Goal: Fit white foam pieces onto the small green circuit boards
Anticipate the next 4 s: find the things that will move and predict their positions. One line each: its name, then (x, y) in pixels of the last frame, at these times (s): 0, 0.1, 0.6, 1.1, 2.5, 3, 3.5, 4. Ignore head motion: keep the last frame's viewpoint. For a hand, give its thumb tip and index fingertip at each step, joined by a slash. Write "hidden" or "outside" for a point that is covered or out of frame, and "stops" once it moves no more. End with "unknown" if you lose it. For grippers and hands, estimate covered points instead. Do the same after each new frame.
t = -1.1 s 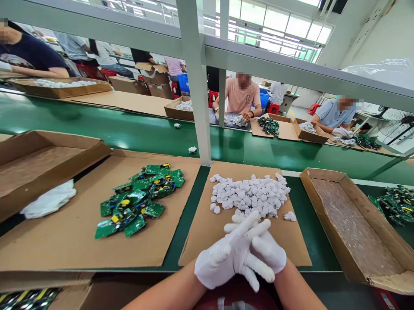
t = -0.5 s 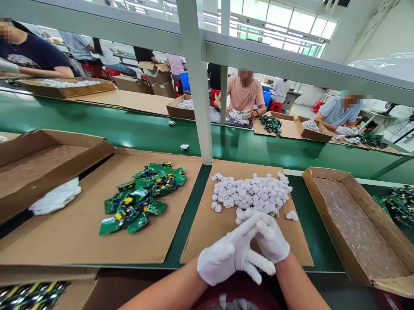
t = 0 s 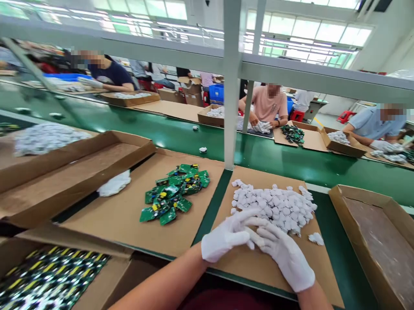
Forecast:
small green circuit board: (203, 177) (203, 177) (203, 177) (211, 169) (280, 240) (278, 241) (278, 240) (284, 238)
white foam piece: (316, 239) (316, 239) (316, 239) (316, 239) (303, 229) hidden hidden hidden
left hand: (248, 235)/(261, 209) (243, 224)/(249, 201) (205, 188)/(207, 178) (209, 166)/(211, 167) (283, 230)/(286, 243) (284, 231)/(287, 242) (284, 230)/(287, 239) (285, 248)/(288, 232)

